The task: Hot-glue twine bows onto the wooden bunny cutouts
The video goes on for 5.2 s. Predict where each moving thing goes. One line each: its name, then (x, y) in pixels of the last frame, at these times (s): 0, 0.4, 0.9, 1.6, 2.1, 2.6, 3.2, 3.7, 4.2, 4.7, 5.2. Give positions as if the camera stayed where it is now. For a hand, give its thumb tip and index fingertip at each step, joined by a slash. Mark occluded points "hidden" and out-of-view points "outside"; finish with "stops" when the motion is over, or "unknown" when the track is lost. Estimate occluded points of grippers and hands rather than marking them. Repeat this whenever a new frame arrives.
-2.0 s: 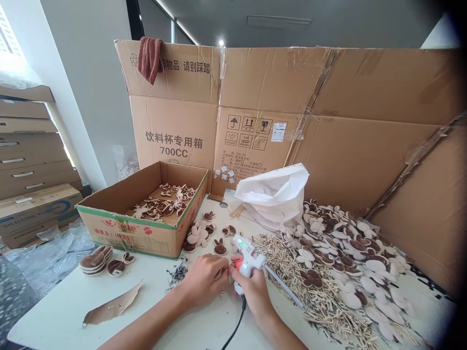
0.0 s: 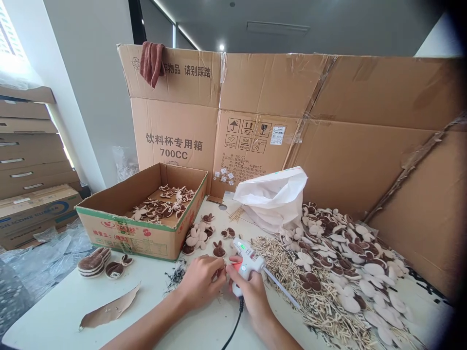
left hand: (220, 270)/(218, 279) (220, 271)/(218, 281) (210, 258)/(205, 266) (221, 265)/(218, 269) (221, 265)/(224, 265) (223, 264)/(223, 265) (226, 265)/(225, 264) (233, 269)/(230, 267) (233, 270)/(230, 262) (233, 270)/(230, 269) (233, 269)/(230, 271)

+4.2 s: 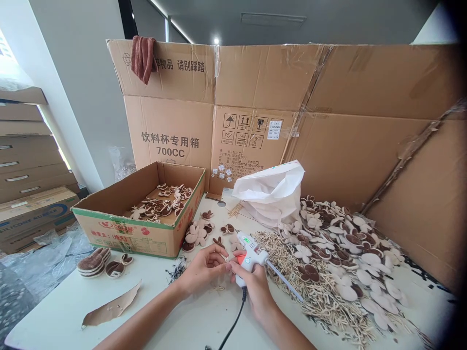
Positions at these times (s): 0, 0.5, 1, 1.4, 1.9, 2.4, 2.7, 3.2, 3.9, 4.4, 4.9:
left hand: (232, 264)/(229, 257) (232, 264)/(230, 264) (233, 264)/(229, 266) (233, 265)/(229, 265) (232, 265)/(230, 268) (230, 260)/(228, 265) (224, 268)/(226, 271) (212, 286)/(223, 284) (216, 286)/(223, 286) (218, 280)/(225, 280) (224, 265)/(225, 266)
right hand: (232, 259)/(236, 254) (231, 260)/(234, 255) (230, 261)/(234, 256) (230, 263)/(233, 257) stops

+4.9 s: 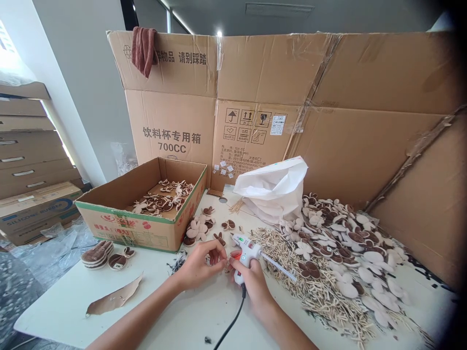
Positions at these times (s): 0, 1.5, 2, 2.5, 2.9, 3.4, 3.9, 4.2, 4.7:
left hand: (225, 260)/(225, 261) (226, 269)/(229, 269) (226, 269)/(230, 269) (226, 269)/(230, 270) (226, 271)/(230, 271) (225, 271)/(229, 273) stops

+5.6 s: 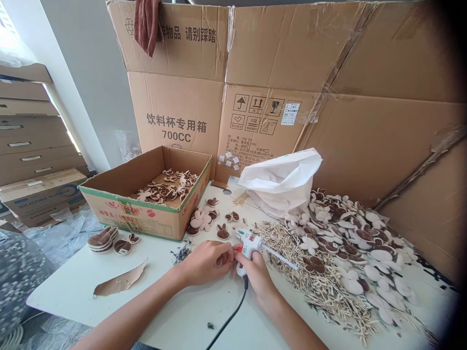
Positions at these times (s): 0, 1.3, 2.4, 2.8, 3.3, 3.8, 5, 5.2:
small twine bow: hidden hidden hidden hidden (233, 256) (233, 253) (227, 241) (230, 242)
left hand: (227, 263)/(230, 264) (226, 264)/(228, 264) (226, 263)/(228, 264) (229, 262)/(230, 263) (232, 258)/(229, 260) (229, 254)/(230, 255) (223, 238)/(226, 239) (227, 238)/(231, 240)
right hand: (233, 250)/(234, 250) (232, 250)/(232, 255) (233, 251)/(233, 254) (234, 249)/(236, 250) (236, 249)/(237, 247) (237, 246)/(239, 245) stops

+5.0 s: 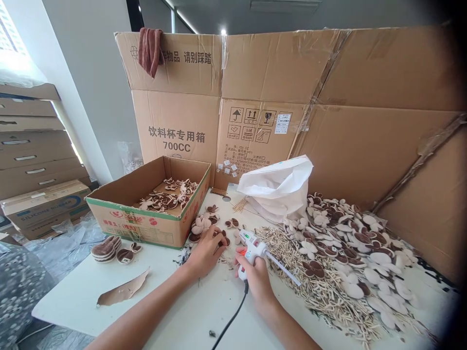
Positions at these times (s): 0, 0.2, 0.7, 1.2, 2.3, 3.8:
white hot glue gun: (253, 250) (255, 250) (259, 250) (261, 249) stops
brown wooden bunny cutout: (225, 239) (228, 239) (235, 250) (234, 258) (223, 258) (223, 258)
small twine bow: (227, 248) (230, 248) (236, 258) (234, 266) (227, 302) (227, 302)
left hand: (223, 244)/(226, 245) (227, 245)/(230, 247) (234, 252)/(235, 255) (232, 262)/(233, 265) (216, 285)/(209, 297) (185, 324)/(192, 303)
right hand: (237, 251)/(239, 252) (239, 250)/(241, 250) (241, 247)/(243, 243) (238, 250)/(245, 244) stops

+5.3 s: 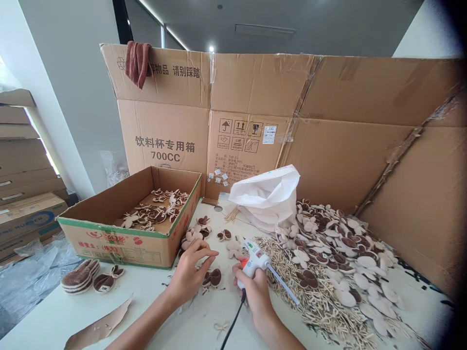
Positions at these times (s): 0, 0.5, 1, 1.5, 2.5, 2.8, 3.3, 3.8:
brown wooden bunny cutout: (213, 277) (213, 277) (213, 277) (219, 273) (231, 264) (228, 266) (230, 263) (232, 263)
left hand: (212, 255)/(219, 256) (209, 252)/(216, 250) (212, 255)/(212, 249) (213, 254)/(213, 255) (218, 265)/(221, 264) (217, 264)/(219, 268) (206, 247)/(207, 252) (209, 248)/(210, 256)

